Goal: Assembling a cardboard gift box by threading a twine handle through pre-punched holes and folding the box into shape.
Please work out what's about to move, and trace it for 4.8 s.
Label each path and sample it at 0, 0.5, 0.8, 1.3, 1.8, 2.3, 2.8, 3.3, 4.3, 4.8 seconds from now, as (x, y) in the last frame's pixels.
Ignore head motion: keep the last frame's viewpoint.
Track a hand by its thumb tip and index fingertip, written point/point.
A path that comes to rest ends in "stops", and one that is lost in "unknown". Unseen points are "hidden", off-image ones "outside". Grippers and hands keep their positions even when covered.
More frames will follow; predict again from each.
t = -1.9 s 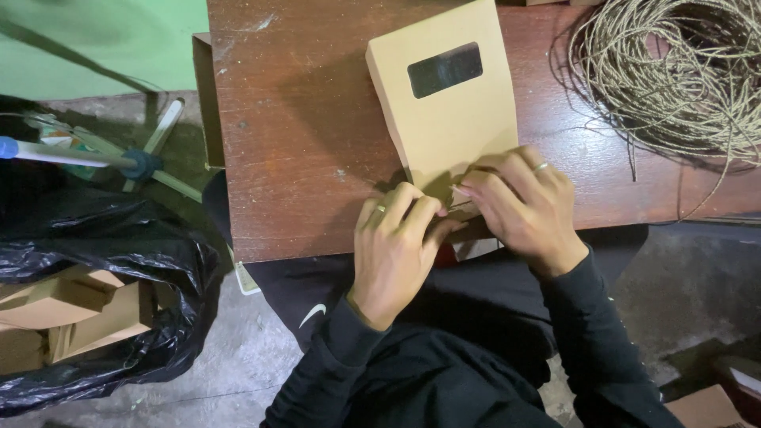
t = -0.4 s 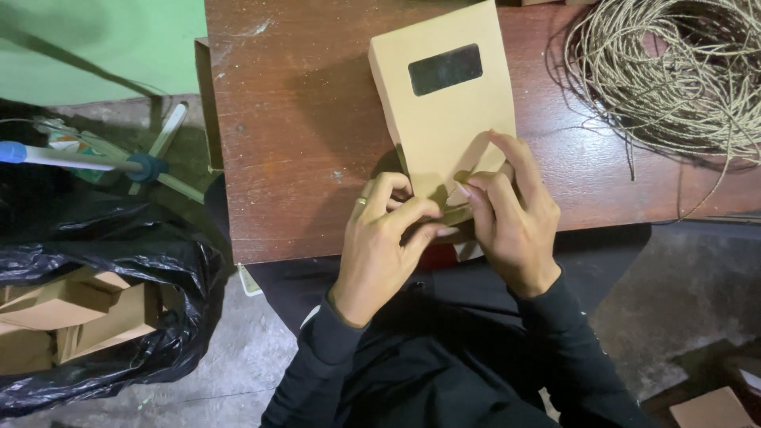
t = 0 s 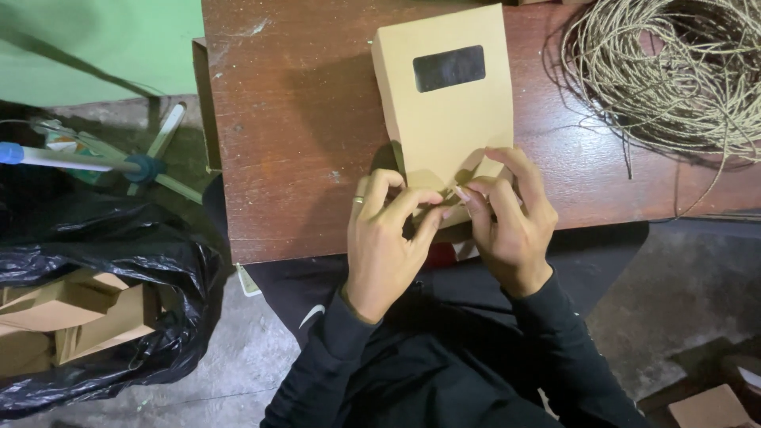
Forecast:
left hand: (447, 207)/(432, 205) (450, 218)/(432, 212) (440, 214)/(427, 214) (442, 216)/(427, 212) (437, 205)/(435, 205) (441, 211)/(440, 209) (432, 207)/(439, 202) (438, 201)/(436, 203) (451, 224)/(443, 210) (446, 196)/(440, 211)
right hand: (463, 185)/(475, 191) (465, 187)/(471, 189) (463, 193)/(467, 191) (453, 199)/(465, 197) (461, 209)/(471, 207) (458, 209)/(469, 205) (460, 211)/(470, 209) (463, 209)/(472, 208) (462, 209)/(470, 208) (468, 209)/(471, 197)

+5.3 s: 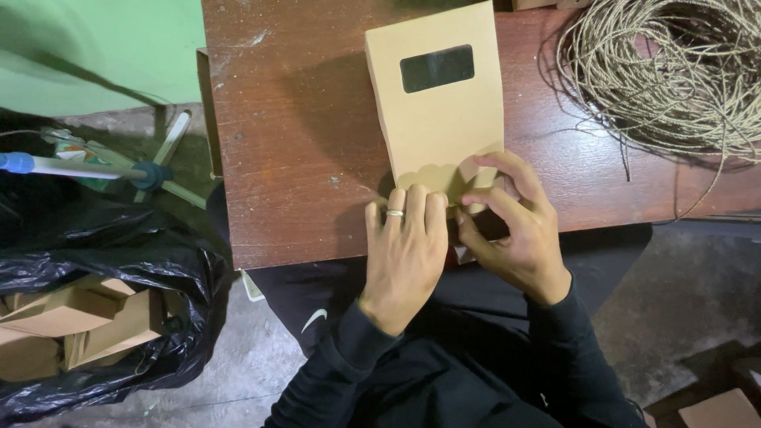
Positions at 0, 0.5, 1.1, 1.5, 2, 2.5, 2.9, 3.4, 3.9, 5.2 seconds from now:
kraft cardboard gift box with window: (439, 113) (438, 113) (438, 112) (435, 114) (434, 112) (435, 113) (441, 110) (447, 116) (450, 122) (457, 137)
short twine handle: (454, 206) (453, 202) (456, 202) (453, 200) (449, 201) (448, 201) (446, 202) (445, 205) (453, 209) (438, 224)
left hand: (441, 203)/(434, 218) (441, 201)/(435, 214) (441, 205)/(438, 212) (434, 204)/(439, 211) (419, 211)/(437, 211) (414, 215)/(429, 213) (431, 214)/(427, 209) (433, 219)/(426, 206) (442, 212)/(447, 201) (430, 217)/(420, 217)
right hand: (465, 210)/(469, 204) (461, 205)/(468, 203) (472, 195)/(465, 191) (472, 194)/(463, 192) (459, 197)/(451, 189) (452, 200)/(458, 193) (469, 196)/(453, 169) (474, 203)/(473, 156) (477, 199)/(469, 182) (456, 235)/(453, 240)

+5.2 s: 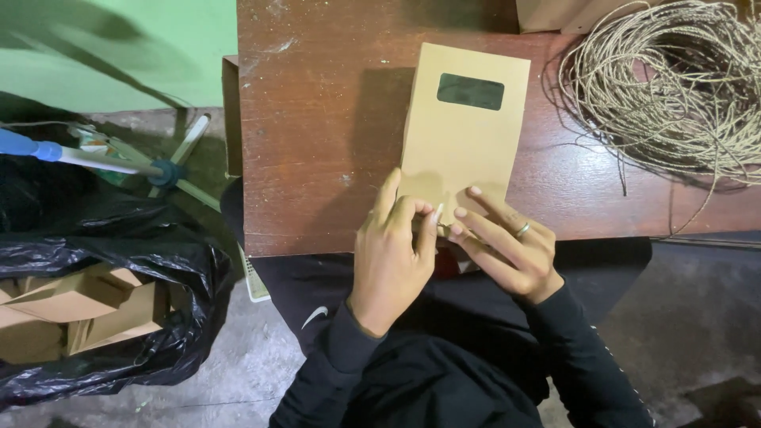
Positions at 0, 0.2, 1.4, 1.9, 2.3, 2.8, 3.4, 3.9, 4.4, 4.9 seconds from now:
kraft cardboard gift box with window: (464, 140) (467, 146) (468, 157) (467, 155) (466, 160) (487, 180) (497, 200) (539, 150) stops
short twine handle: (441, 221) (439, 223) (435, 227) (438, 228) (432, 231) (454, 241) (504, 191) (565, 129) (561, 123) (561, 123)
left hand: (434, 215)/(425, 214) (429, 211)/(419, 213) (430, 219)/(420, 222) (429, 215)/(423, 221) (425, 215)/(419, 221) (445, 251)/(423, 191) (504, 255)/(492, 230) (509, 113)/(508, 98) (499, 89)/(501, 88) (506, 95)/(508, 94)
right hand: (458, 231)/(455, 237) (462, 232)/(464, 238) (435, 247)/(443, 230) (449, 237)/(454, 237) (439, 259)/(451, 241) (471, 274)/(472, 262) (602, 266)/(590, 225) (650, 142)/(605, 115) (648, 145)/(633, 94) (646, 134)/(615, 128)

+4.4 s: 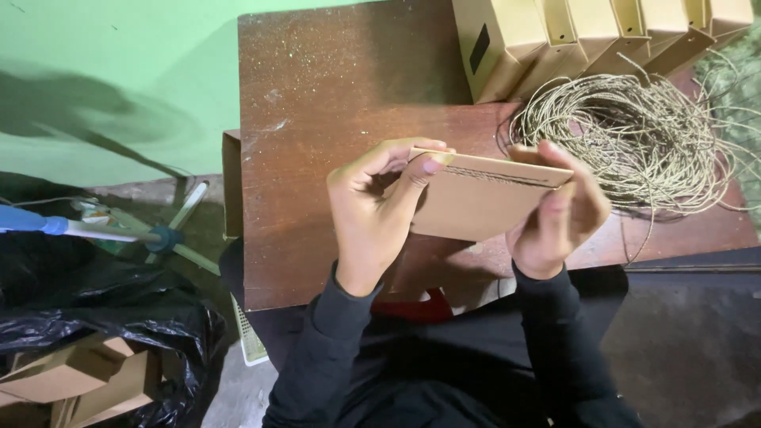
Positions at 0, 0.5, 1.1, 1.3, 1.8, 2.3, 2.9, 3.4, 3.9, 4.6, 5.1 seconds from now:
kraft cardboard gift box with window: (482, 197) (483, 197) (480, 199) (479, 198) (475, 201) (474, 212) (474, 211) (472, 217) (476, 223) (476, 223) (470, 229)
short twine handle: (493, 176) (497, 176) (489, 175) (488, 174) (487, 177) (491, 188) (486, 190) (487, 199) (491, 210) (487, 213) hidden
left hand: (440, 156)/(443, 155) (445, 161)/(449, 158) (425, 159)/(442, 152) (417, 160)/(439, 152) (386, 171)/(422, 145) (417, 191)/(418, 178) (404, 191)/(417, 164) (412, 210)/(404, 200) (406, 209)/(412, 203) (380, 247)/(410, 186) (414, 265)/(392, 203)
right hand: (562, 188)/(546, 151) (567, 179)/(546, 175) (568, 175)/(534, 170) (578, 175)/(542, 177) (576, 179)/(542, 175) (578, 185)/(546, 178) (580, 191)/(541, 179) (578, 203)/(548, 187) (580, 211)/(552, 193) (578, 212)/(552, 194) (567, 239)/(535, 192)

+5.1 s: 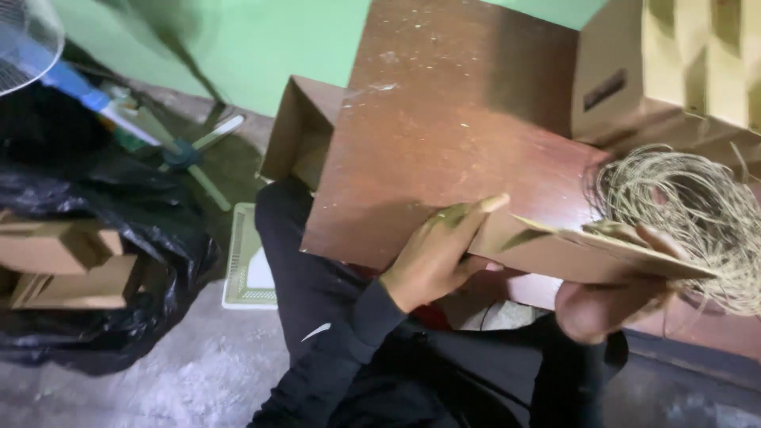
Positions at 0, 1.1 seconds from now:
kraft cardboard gift box with window: (571, 250) (73, 257)
left hand: (493, 264)/(504, 199) (113, 270)/(127, 272)
right hand: (673, 290)/(649, 238) (444, 237)/(439, 227)

